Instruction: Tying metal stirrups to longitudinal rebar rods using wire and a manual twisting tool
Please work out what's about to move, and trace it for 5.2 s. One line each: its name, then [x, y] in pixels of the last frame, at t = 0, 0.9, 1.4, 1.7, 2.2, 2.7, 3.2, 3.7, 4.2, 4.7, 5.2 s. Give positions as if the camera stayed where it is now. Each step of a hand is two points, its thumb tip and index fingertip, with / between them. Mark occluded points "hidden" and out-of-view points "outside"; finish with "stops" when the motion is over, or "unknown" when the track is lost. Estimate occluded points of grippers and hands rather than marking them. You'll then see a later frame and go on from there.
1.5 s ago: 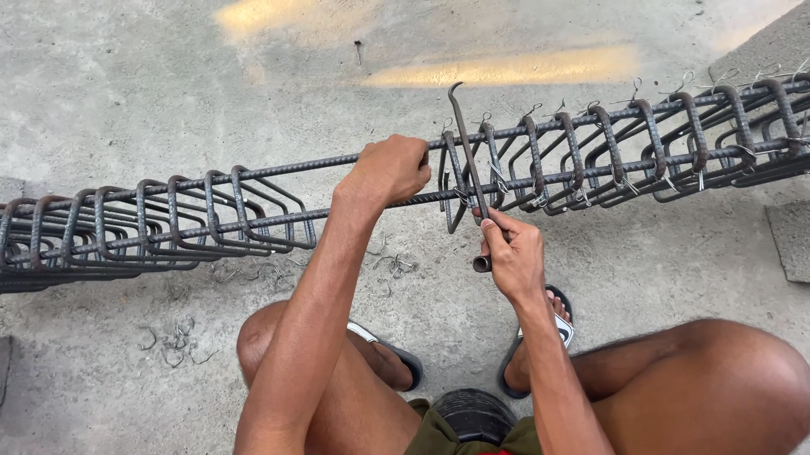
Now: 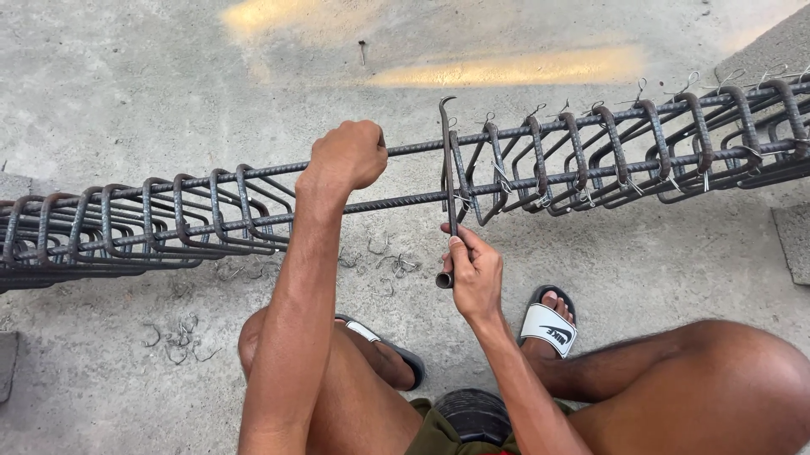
hooked metal wire twisting tool: [449, 187] [450, 184] [447, 186] [438, 195] [470, 188] [466, 190] [465, 197] [466, 196] [466, 195] [473, 190] [474, 190]
left hand: [372, 154]/[374, 164] [381, 155]/[379, 166] [380, 159]/[381, 170] [382, 161]/[382, 171] [384, 174]/[378, 182] [384, 188]/[380, 195] [384, 193]/[379, 199] stops
right hand: [456, 241]/[440, 228] [452, 238]/[438, 223] [451, 242]/[437, 225] [447, 253]/[432, 238] [481, 244]/[467, 227] [478, 246]/[463, 231] [480, 254]/[462, 241] [481, 252]/[464, 238] [484, 250]/[467, 237] [489, 245]/[472, 229] [489, 246]/[473, 229]

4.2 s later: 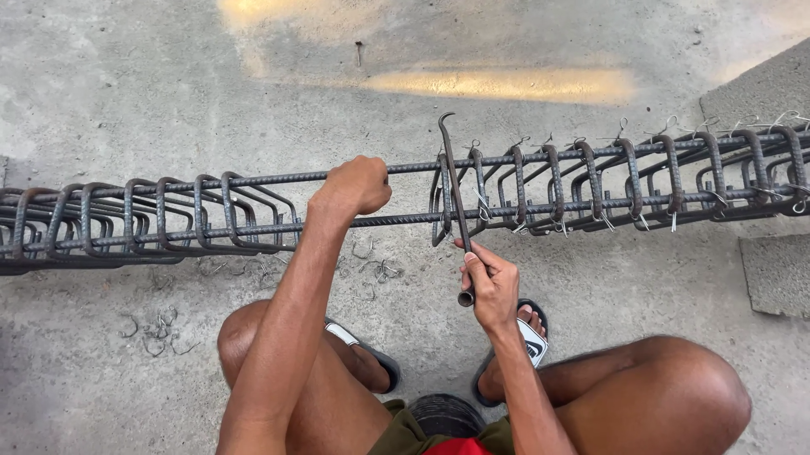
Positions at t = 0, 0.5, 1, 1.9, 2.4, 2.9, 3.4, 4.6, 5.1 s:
hooked metal wire twisting tool: [457, 202] [463, 199] [464, 198] [492, 190] [491, 202] [465, 211] [476, 209] [473, 197] [462, 201]
left hand: [380, 193]/[375, 199] [379, 193]/[373, 199] [380, 193]/[373, 200] [384, 191]/[379, 196] [382, 192]/[377, 196] [383, 191]/[379, 197] [383, 192]/[377, 196] [448, 193]/[439, 210] [450, 195]/[441, 213]
right hand: [469, 257]/[454, 242] [474, 252]/[459, 236] [474, 253]/[460, 236] [497, 249]/[483, 233] [498, 257]/[485, 240] [477, 271]/[463, 254] [484, 265]/[470, 249] [480, 253]/[465, 238] [467, 256]/[455, 241]

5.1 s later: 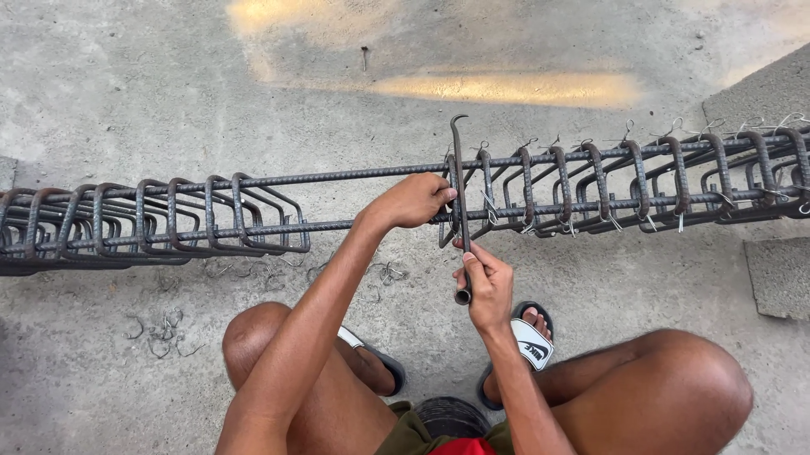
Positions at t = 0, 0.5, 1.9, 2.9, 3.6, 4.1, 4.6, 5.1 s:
hooked metal wire twisting tool: [462, 203] [478, 198] [639, 188] [614, 195] [608, 182] [595, 153] [589, 153] [596, 148]
thin tie wire: hidden hidden hidden hidden [397, 97] [451, 121] [478, 139] [483, 163]
left hand: [450, 197]/[441, 215] [443, 186]/[435, 203] [386, 304]/[375, 299] [429, 314]/[426, 320] [410, 104]/[408, 117] [435, 109]/[457, 135] [476, 132]/[493, 140] [485, 136]/[504, 139]
right hand: [467, 257]/[455, 243] [488, 257]/[473, 239] [655, 260]/[643, 242] [634, 254]/[618, 239] [617, 234]/[621, 242] [588, 218]/[604, 213] [582, 186]/[595, 166] [488, 184]/[493, 166]

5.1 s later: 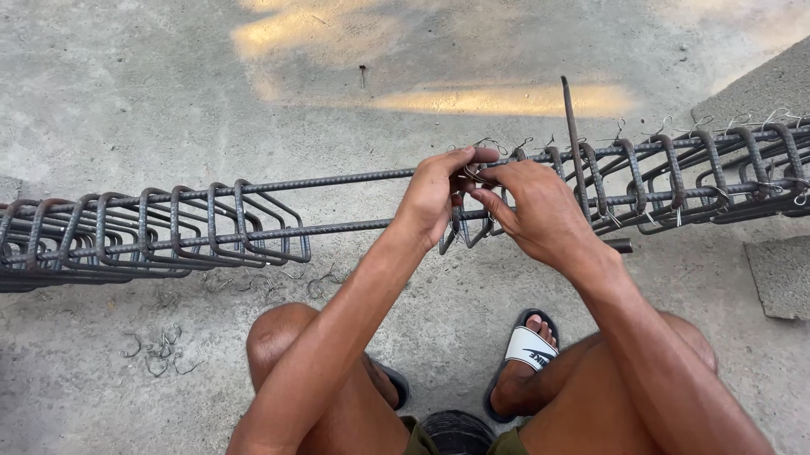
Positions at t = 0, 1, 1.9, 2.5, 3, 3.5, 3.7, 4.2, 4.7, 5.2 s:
thin tie wire: [472, 173] [509, 179] [532, 206] [541, 247] [525, 225] [520, 224] [517, 227] [513, 234] [501, 178] [497, 194]
left hand: [472, 147]/[491, 149] [496, 155]/[484, 204] [534, 193]/[528, 237] [548, 248]/[487, 270] [522, 215]/[497, 246] [514, 212]/[486, 249] [508, 219]/[477, 250] [495, 238]/[479, 261] [464, 182]/[448, 215] [478, 189]/[467, 228]
right hand: [477, 193]/[482, 176] [531, 174]/[503, 214] [543, 199]/[536, 248] [538, 255]/[565, 281] [530, 225]/[545, 269] [529, 226]/[530, 260] [529, 242]/[530, 259] [528, 245]/[539, 261] [538, 184]/[537, 164] [513, 195]/[522, 190]

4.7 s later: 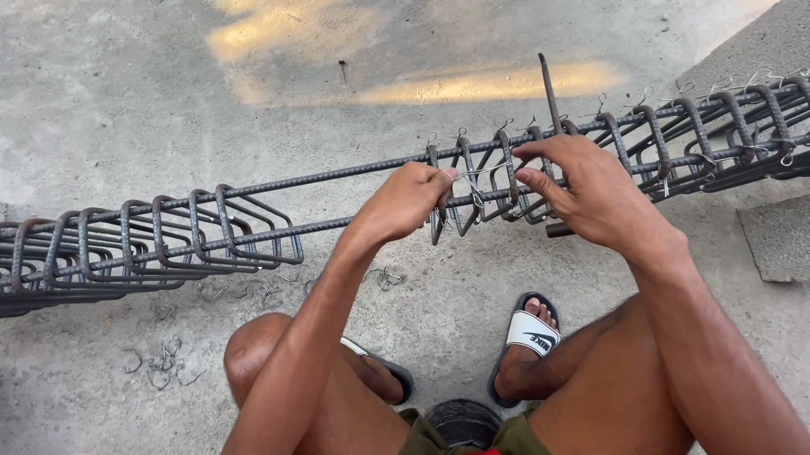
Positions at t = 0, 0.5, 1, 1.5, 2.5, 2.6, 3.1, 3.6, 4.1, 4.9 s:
thin tie wire: [482, 171] [480, 187] [470, 202] [479, 210] [495, 189] [494, 189] [499, 196] [495, 211] [486, 198] [496, 187]
left hand: [446, 178]/[432, 212] [460, 184]/[452, 224] [457, 194]/[459, 186] [466, 199]/[474, 212] [479, 187]/[497, 185] [479, 185]/[494, 184] [488, 198]/[497, 194] [491, 217]/[476, 225] [463, 195]/[455, 201] [486, 189]/[474, 217]
right hand: [519, 174]/[517, 155] [496, 187]/[506, 181] [484, 217]/[489, 207] [497, 223]/[500, 227] [515, 186]/[516, 197] [514, 187]/[515, 193] [511, 204]/[512, 198] [509, 232]/[520, 226] [514, 210]/[519, 204] [527, 201]/[524, 196]

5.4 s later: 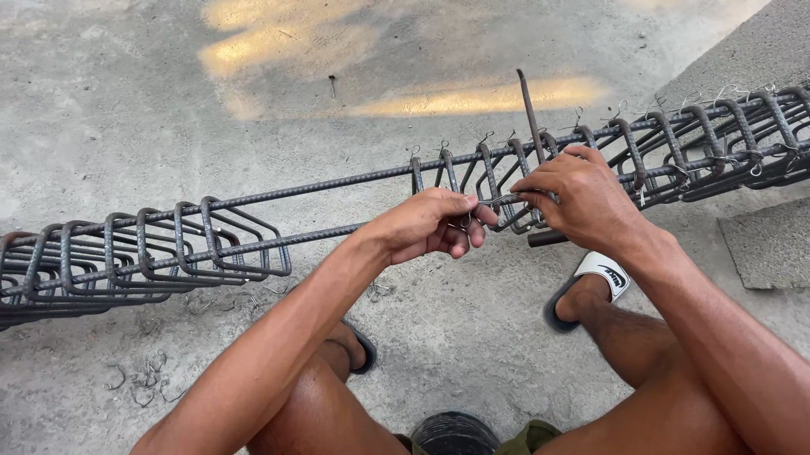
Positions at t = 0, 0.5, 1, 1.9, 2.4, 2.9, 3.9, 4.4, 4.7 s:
thin tie wire: [491, 202] [496, 203] [494, 210] [477, 248] [470, 225] [472, 222] [468, 225] [472, 218] [472, 215]
left hand: [474, 198]/[488, 219] [477, 195]/[479, 231] [474, 202]/[477, 236] [467, 247]/[453, 272] [464, 223]/[461, 255] [453, 217]/[454, 244] [443, 216]/[451, 245] [444, 216]/[448, 233] [445, 207]/[448, 227]
right hand: [522, 199]/[522, 193] [515, 210]/[517, 202] [520, 211]/[520, 209] [495, 245]/[509, 231] [477, 216]/[500, 214] [495, 230]/[500, 223] [495, 235]/[492, 220] [505, 229]/[505, 221] [504, 232]/[508, 224]

